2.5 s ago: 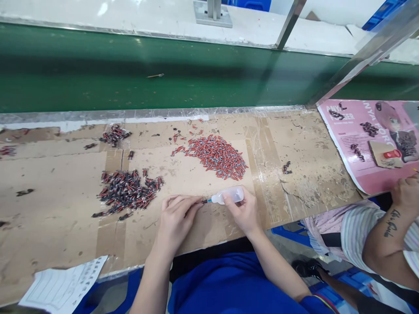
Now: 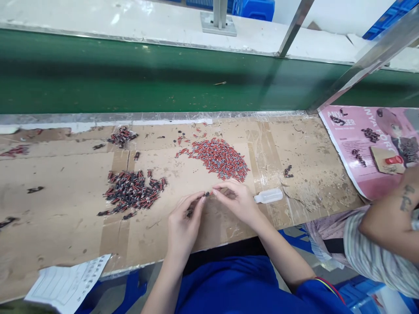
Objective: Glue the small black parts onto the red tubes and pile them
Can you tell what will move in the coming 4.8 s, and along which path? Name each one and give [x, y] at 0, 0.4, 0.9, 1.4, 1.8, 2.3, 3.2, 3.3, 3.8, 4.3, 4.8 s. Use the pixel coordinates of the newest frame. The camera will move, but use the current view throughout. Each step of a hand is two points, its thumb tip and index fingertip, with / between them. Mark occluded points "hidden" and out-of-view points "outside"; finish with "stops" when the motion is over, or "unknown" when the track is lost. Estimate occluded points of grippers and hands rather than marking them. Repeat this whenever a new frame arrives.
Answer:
glue bottle with blue nozzle: [269, 196] [269, 196] [269, 196] [269, 196] [269, 196] [272, 191] [246, 200] stops
small black part: [206, 194] [209, 197] [210, 198] [221, 202] [279, 177] hidden hidden hidden hidden hidden hidden
small red tube: [211, 192] [210, 196] [211, 198] [222, 202] [279, 177] hidden hidden hidden hidden hidden hidden
left hand: [204, 200]/[205, 194] [207, 202]/[208, 197] [209, 201]/[209, 198] [222, 205]/[219, 199] [184, 198]/[184, 195] [176, 195]/[183, 194] [212, 203]/[215, 198] stops
right hand: [213, 191]/[210, 192] [212, 194]/[207, 196] [212, 199]/[208, 199] [227, 202]/[220, 201] [279, 182]/[276, 177] [265, 197]/[266, 186] [240, 194]/[237, 198] stops

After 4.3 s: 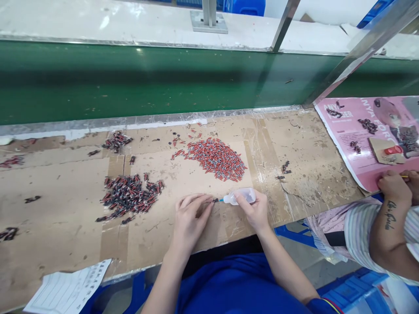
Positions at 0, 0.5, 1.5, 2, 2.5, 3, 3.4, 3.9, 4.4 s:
glue bottle with blue nozzle: [240, 197] [240, 198] [244, 211] stops
small black part: [215, 201] [215, 201] [203, 203] [205, 199] [205, 196] [207, 195] [207, 196] [208, 196] [240, 193]
small red tube: hidden hidden hidden hidden [217, 182] [209, 194] [208, 196] [206, 197] [241, 193]
left hand: [210, 202]/[212, 198] [210, 202]/[212, 198] [197, 205]/[203, 203] [202, 203]/[205, 198] [203, 201]/[205, 196] [206, 200]/[209, 195] [208, 201]/[209, 196] [212, 198]/[212, 196] [242, 196]/[243, 188]
right hand: [235, 193]/[233, 198] [236, 193]/[234, 197] [223, 177]/[222, 179] [223, 177]/[225, 177] [217, 183]/[215, 185] [216, 193]/[208, 199] [211, 199]/[206, 203] [213, 197]/[210, 196] [247, 193]/[245, 189]

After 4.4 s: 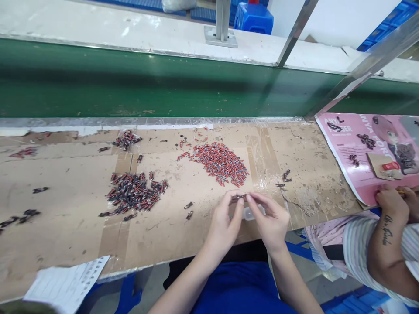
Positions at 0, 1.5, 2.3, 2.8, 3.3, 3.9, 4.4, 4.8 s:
glue bottle with blue nozzle: [251, 213] [236, 198] [235, 199] [237, 199] [245, 193] [254, 185] stops
small black part: hidden [211, 202] [212, 203] [212, 202] [193, 200] [203, 199] [210, 202] [211, 201]
small red tube: hidden hidden hidden hidden hidden [219, 182] [211, 200] [211, 201]
left hand: [244, 201]/[244, 192] [207, 205]/[207, 196] [207, 205]/[206, 196] [208, 204]/[208, 198] [187, 202]/[194, 200] [201, 204]/[203, 199] [210, 206]/[210, 201] [214, 205]/[213, 200]
right hand: [248, 198]/[247, 194] [230, 195]/[230, 198] [230, 196]/[230, 200] [232, 195]/[233, 200] [235, 184]/[234, 182] [219, 185]/[219, 190] [211, 196]/[212, 199] [214, 200]/[211, 203]

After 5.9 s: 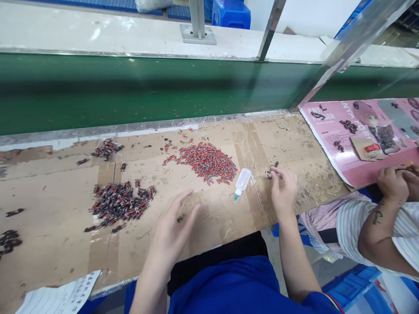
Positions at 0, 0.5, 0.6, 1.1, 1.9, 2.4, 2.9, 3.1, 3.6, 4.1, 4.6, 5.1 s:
glue bottle with blue nozzle: [242, 182] [241, 180] [241, 181] [226, 198] [217, 200] [216, 199] [215, 201] [216, 201] [235, 193] [237, 188] stops
small black part: hidden hidden hidden [186, 216] [197, 208] [197, 207] [197, 208] [197, 208] [198, 208] [190, 202] [191, 201] [194, 200]
left hand: [198, 208]/[193, 192] [185, 214]/[192, 212] [189, 211]/[195, 212] [186, 218]/[185, 212] [192, 212]/[195, 206] [192, 211]/[195, 207] [193, 211]/[195, 207] [192, 212]/[195, 207] [193, 209]/[196, 207] [188, 207]/[191, 203] [191, 204]/[192, 201] [193, 205]/[194, 201]
right hand: [273, 173]/[268, 171] [232, 181]/[244, 171] [234, 183]/[245, 170] [226, 188]/[225, 199] [217, 196]/[217, 204] [215, 196]/[215, 204] [214, 197]/[216, 206] [215, 196]/[216, 205] [240, 188]/[248, 179] [204, 180]/[206, 183] [206, 184]/[205, 187] [197, 193]/[195, 194]

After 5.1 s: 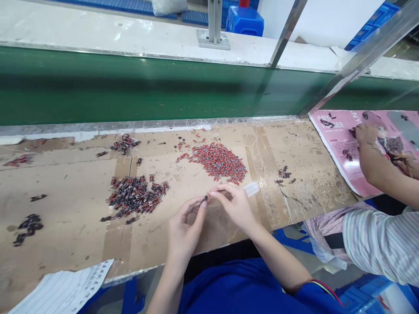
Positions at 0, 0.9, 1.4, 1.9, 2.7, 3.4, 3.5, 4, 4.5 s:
glue bottle with blue nozzle: [251, 189] [251, 189] [251, 189] [251, 189] [245, 192] [271, 193] [267, 195] [244, 200] [238, 200]
small black part: [206, 199] [210, 202] [254, 179] hidden hidden hidden hidden hidden hidden
small red tube: [209, 194] [211, 202] [254, 179] hidden hidden hidden hidden hidden hidden
bunch of small black parts: [29, 227] [29, 227] [29, 227] [29, 217] [139, 211] [204, 207] [206, 207] hidden hidden
left hand: [206, 203]/[205, 200] [211, 206]/[210, 203] [182, 198]/[165, 180] [64, 190]/[28, 204] [159, 201]/[159, 212] [198, 203]/[214, 202] [203, 204]/[213, 204] [213, 204]/[217, 203] [213, 204]/[216, 203]
right hand: [209, 192]/[207, 193] [213, 201]/[209, 201] [260, 183]/[255, 179] [267, 181]/[266, 176] [246, 197]/[242, 183] [272, 193]/[268, 187] [266, 194]/[263, 188] [240, 196]/[237, 200] [234, 197]/[234, 205]

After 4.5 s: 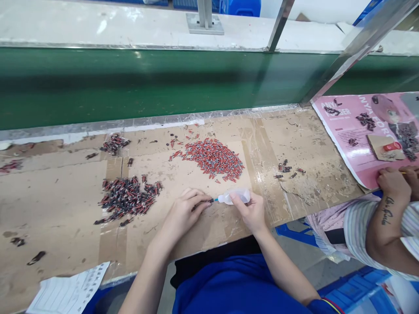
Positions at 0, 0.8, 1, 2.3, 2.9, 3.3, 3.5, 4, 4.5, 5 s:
glue bottle with blue nozzle: [234, 198] [236, 198] [245, 195] [269, 185] stops
small black part: [211, 201] [211, 201] [211, 201] [202, 196] [206, 198] [211, 200] [212, 201] [216, 202] [216, 202] [222, 200]
small red tube: hidden hidden hidden hidden [211, 192] [212, 199] [213, 200] [217, 201] [217, 201] [223, 199]
left hand: [209, 202]/[212, 201] [209, 202]/[213, 202] [209, 202]/[212, 202] [202, 200]/[201, 195] [206, 203]/[204, 197] [212, 204]/[210, 199] [214, 205]/[212, 200] [218, 207]/[217, 201] [218, 207]/[216, 202] [226, 199]/[222, 194]
right hand: [230, 195]/[231, 203] [231, 194]/[230, 200] [245, 191]/[241, 195] [219, 185]/[216, 186] [212, 193]/[208, 191] [211, 198]/[208, 196] [214, 199]/[210, 197] [218, 200]/[215, 197] [218, 203]/[215, 200] [229, 198]/[220, 194]

